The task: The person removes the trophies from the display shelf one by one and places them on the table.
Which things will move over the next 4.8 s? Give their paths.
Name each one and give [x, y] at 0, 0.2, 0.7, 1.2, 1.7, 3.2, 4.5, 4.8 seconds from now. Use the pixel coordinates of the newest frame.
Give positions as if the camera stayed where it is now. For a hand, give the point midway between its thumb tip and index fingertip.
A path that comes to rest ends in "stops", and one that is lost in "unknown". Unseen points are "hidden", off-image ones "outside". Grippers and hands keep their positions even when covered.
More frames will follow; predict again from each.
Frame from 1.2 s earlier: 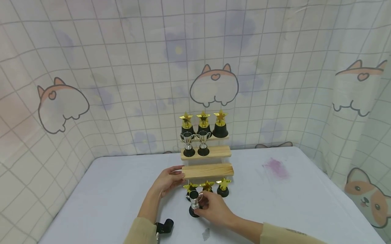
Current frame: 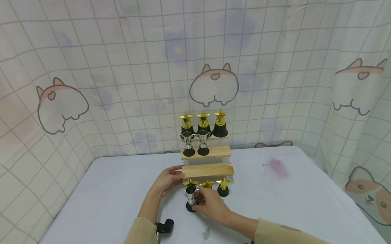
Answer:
small silver cup trophy: [203, 143] [203, 143] [203, 143] [203, 143] [203, 143] [203, 144] [212, 149] [215, 152]
right hand: [192, 200] [195, 200] [204, 189] [210, 160] [209, 147] [202, 147] [210, 152] [213, 155]

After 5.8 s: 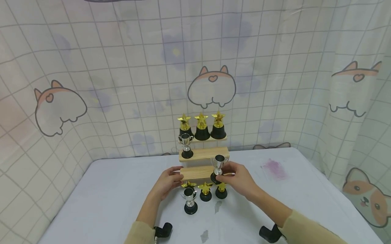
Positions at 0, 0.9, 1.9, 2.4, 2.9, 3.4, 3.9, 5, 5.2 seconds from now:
small silver cup trophy: [218, 169] [216, 189] [210, 202] [208, 201] stops
right hand: [216, 171] [214, 191] [208, 204] [207, 202] [207, 201] [208, 200] [213, 197] [214, 165] [210, 161]

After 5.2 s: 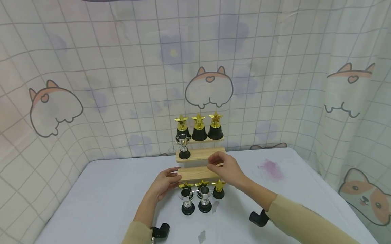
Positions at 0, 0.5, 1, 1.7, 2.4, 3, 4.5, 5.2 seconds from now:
small silver cup trophy: [184, 146] [184, 146] [184, 146] [183, 146] [184, 146] [191, 145] [208, 159] [219, 166]
right hand: [207, 162] [195, 154] [189, 148] [184, 148] [184, 148] [190, 147] [206, 162] [216, 169]

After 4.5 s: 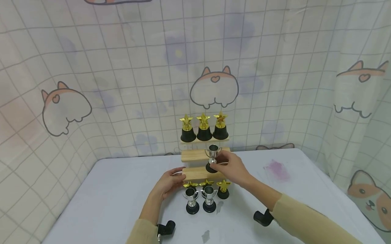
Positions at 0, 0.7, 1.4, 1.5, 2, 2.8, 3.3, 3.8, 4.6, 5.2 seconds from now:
small silver cup trophy: [213, 159] [223, 167] [232, 185] [232, 187] [230, 195] [227, 199] stops
right hand: [210, 162] [220, 169] [228, 186] [229, 189] [227, 196] [225, 200] [224, 198] [225, 198] [237, 171] [231, 146]

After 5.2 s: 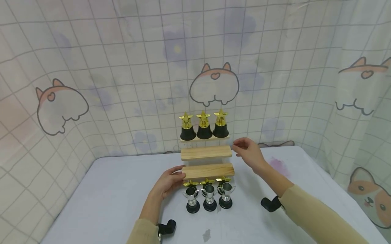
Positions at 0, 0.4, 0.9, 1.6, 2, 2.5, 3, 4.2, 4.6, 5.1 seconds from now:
gold star trophy with tall black base: [221, 125] [221, 125] [221, 125] [220, 125] [220, 125] [221, 125] [222, 127] [224, 145] [222, 155] [214, 173]
right hand: [231, 144] [228, 133] [223, 126] [219, 124] [220, 124] [220, 125] [222, 126] [224, 144] [220, 153] [213, 170]

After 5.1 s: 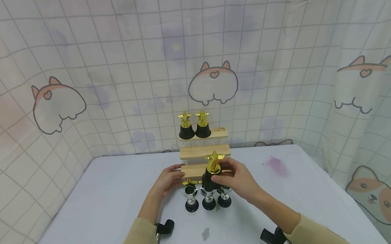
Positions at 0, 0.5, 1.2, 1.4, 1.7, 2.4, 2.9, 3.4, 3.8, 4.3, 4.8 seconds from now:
gold star trophy with tall black base: [213, 172] [205, 189] [198, 207] [197, 212] [196, 218] [196, 222] [194, 221] [192, 219] stops
right hand: [212, 169] [204, 184] [198, 199] [196, 204] [195, 210] [195, 214] [193, 213] [192, 211] [191, 211] [198, 210] [207, 206]

